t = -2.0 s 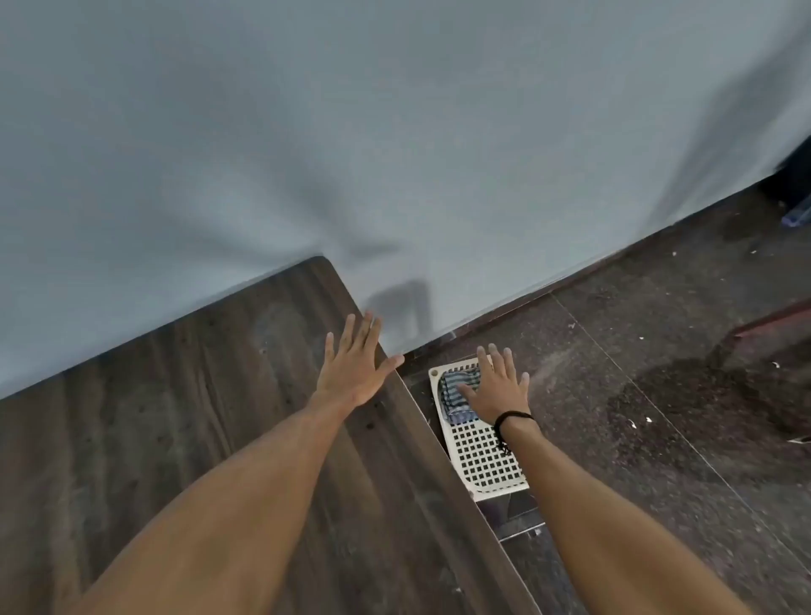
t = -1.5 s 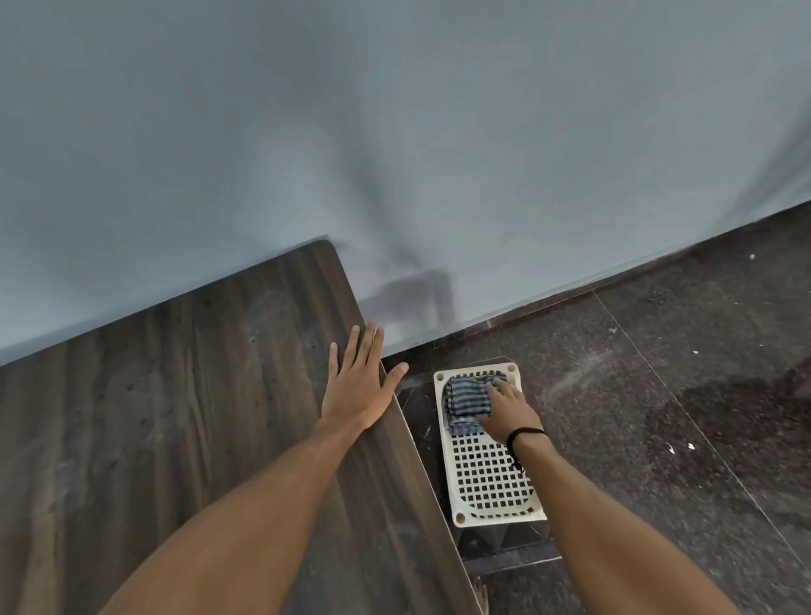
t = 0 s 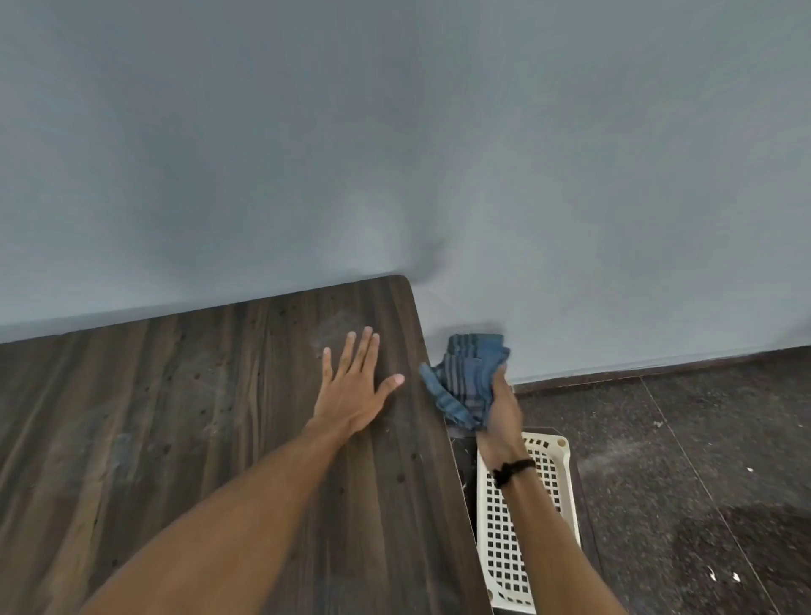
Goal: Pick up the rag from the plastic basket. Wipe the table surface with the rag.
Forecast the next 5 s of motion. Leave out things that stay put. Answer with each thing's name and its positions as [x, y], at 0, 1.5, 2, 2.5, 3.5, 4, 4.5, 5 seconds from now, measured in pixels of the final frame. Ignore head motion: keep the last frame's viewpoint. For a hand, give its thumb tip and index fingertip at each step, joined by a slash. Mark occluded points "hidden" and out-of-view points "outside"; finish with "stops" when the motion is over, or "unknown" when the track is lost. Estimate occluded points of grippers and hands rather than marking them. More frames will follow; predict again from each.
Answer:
blue checkered rag: [466, 378] [372, 384] [367, 354] [380, 340] [367, 308] [378, 294] [382, 296] [379, 301]
left hand: [398, 373]/[372, 332] [321, 374]/[306, 346] [319, 375]/[310, 346] [312, 346]/[306, 320] stops
right hand: [496, 363]/[466, 363] [375, 383]/[379, 360] [355, 354]/[369, 326] [362, 336]/[381, 314] [352, 309]/[370, 287] [359, 294]/[379, 275] [365, 296]/[387, 278] [365, 300]/[382, 281]

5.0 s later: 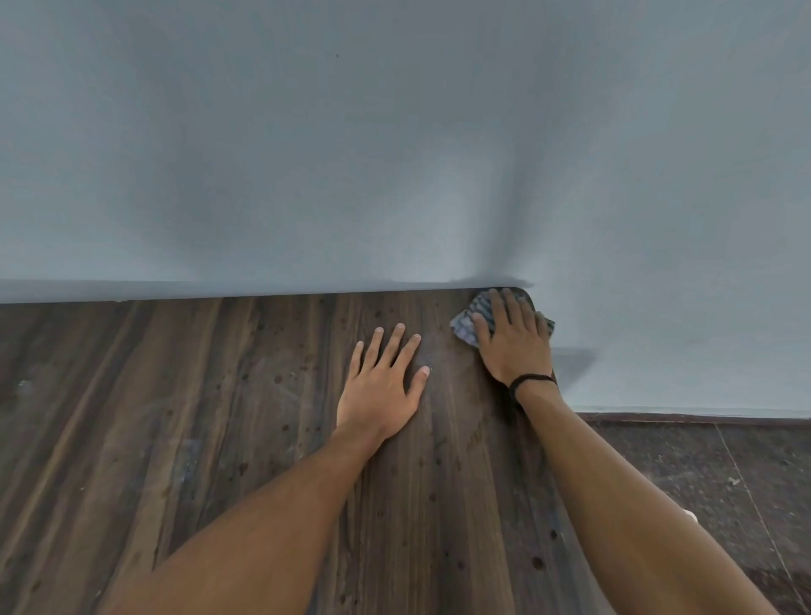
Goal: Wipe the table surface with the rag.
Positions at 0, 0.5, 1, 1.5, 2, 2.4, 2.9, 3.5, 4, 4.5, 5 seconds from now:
blue checkered rag: [499, 320] [482, 342] [513, 360] [496, 400] [521, 436] [498, 505] [509, 557] [527, 565] [545, 585] [544, 610] outside
left hand: [422, 366]/[411, 331] [423, 367]/[412, 332] [422, 367]/[410, 332] [423, 368]/[412, 333] [423, 371]/[414, 337] [405, 408]/[397, 368] [399, 445]/[389, 403] [407, 477]/[397, 432] [407, 477]/[397, 432] [424, 492]/[406, 444] [449, 557]/[432, 496]
right hand: [481, 316]/[499, 294] [465, 338]/[481, 311] [501, 358]/[515, 329] [477, 400]/[490, 366] [488, 435]/[505, 400] [475, 509]/[487, 457] [494, 574]/[476, 511] [515, 579]/[504, 512] [531, 602]/[518, 531] outside/[516, 558] outside/[509, 566]

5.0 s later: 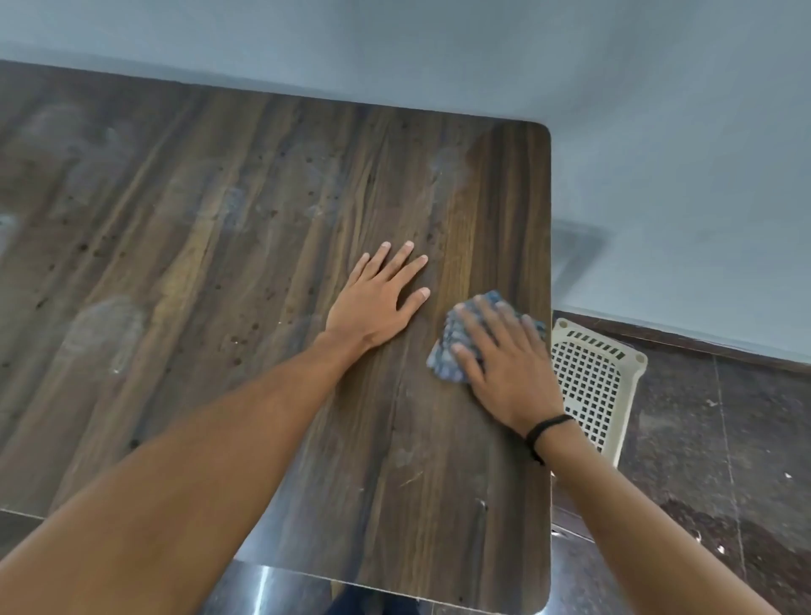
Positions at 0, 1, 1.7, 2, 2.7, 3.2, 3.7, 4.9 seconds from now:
blue checkered rag: [482, 336] [486, 363] [453, 403] [476, 410] [477, 421] [465, 465] [471, 490] [459, 437]
left hand: [422, 290]/[419, 255] [401, 372]/[387, 295] [370, 408]/[383, 305] [369, 409]/[383, 305] [377, 418]/[386, 304] [376, 420]/[386, 303] [377, 419]/[387, 302] [337, 399]/[343, 284]
right hand: [463, 344]/[467, 304] [468, 370]/[480, 329] [433, 414]/[438, 367] [454, 417]/[460, 372] [453, 434]/[467, 388] [443, 474]/[457, 425] [447, 507]/[452, 452] [433, 448]/[444, 401]

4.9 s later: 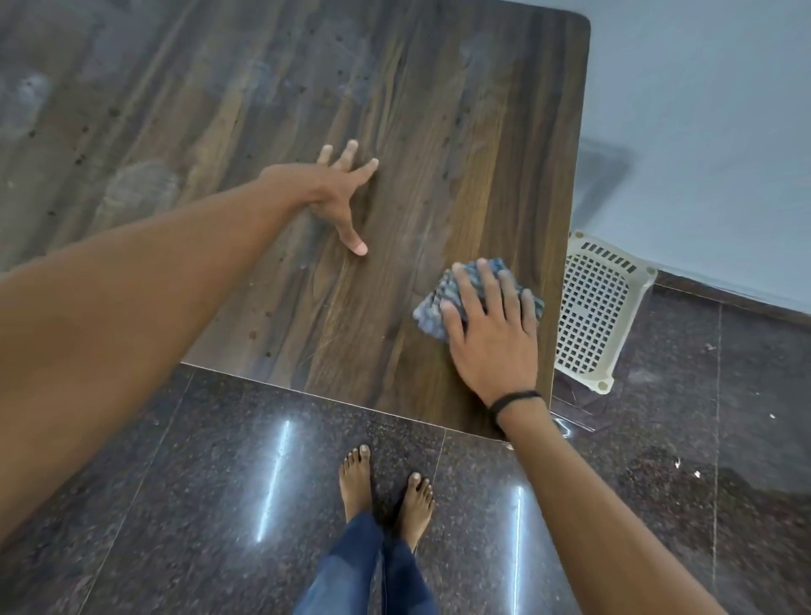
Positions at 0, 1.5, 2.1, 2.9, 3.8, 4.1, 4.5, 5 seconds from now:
blue checkered rag: [475, 299] [434, 214] [474, 162] [477, 117] [514, 47] [512, 34] [477, 32] [450, 39]
left hand: [363, 261]/[370, 162] [352, 199]/[348, 113] [365, 174]/[365, 88] [375, 142]/[365, 63] [374, 143]/[368, 57] stops
right hand: [450, 306]/[463, 269] [415, 221]/[418, 191] [454, 163]/[466, 139] [465, 117]/[471, 92] [495, 41]/[509, 25] [494, 30]/[508, 14] [464, 26]/[468, 6] [436, 34]/[439, 14]

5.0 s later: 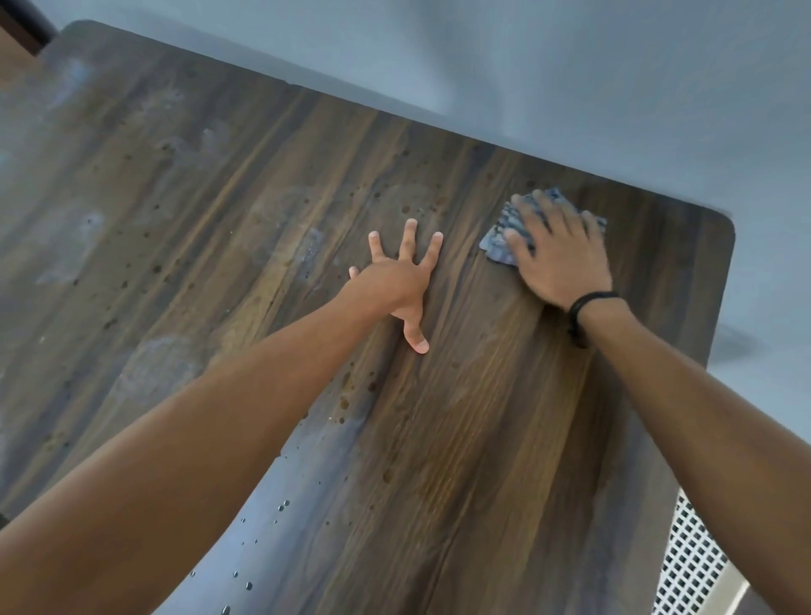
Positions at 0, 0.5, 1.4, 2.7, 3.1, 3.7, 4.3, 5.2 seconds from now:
blue checkered rag: [539, 228] [549, 207] [552, 187] [476, 335] [495, 340] [434, 420] [378, 489] [352, 587]
left hand: [422, 354]/[435, 237] [421, 355]/[435, 236] [421, 355]/[435, 235] [352, 387]/[376, 269] [348, 400]/[366, 284] [316, 425]/[332, 302] [295, 450]/[317, 323] [262, 504]/[279, 372]
right hand: [521, 226]/[530, 193] [530, 208]/[540, 177] [519, 186]/[537, 162] [453, 346]/[461, 304] [469, 344]/[490, 308] [407, 432]/[427, 386] [346, 505]/[357, 448] [325, 601]/[336, 538]

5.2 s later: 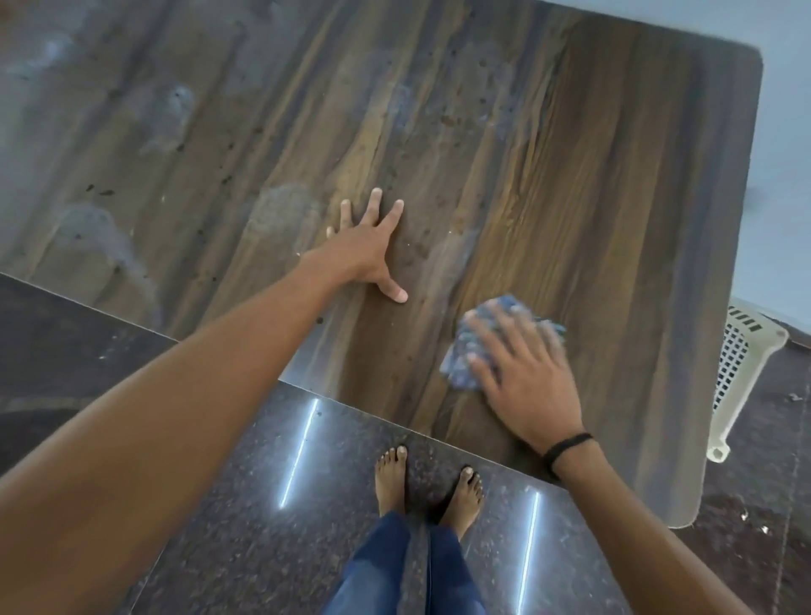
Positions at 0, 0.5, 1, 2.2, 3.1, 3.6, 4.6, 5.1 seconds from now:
blue checkered rag: [497, 342] [453, 399] [405, 355] [461, 229] [549, 141] [538, 117] [544, 57] [562, 33]
left hand: [402, 305]/[397, 202] [403, 305]/[398, 203] [372, 257]/[371, 162] [367, 259]/[373, 162] [402, 193]/[393, 93] [433, 127]/[435, 44] stops
right hand: [476, 355]/[476, 313] [430, 425]/[421, 380] [379, 374]/[370, 333] [440, 241]/[439, 206] [524, 144]/[540, 121] [519, 120]/[531, 94] [531, 56]/[536, 35] [541, 32]/[554, 12]

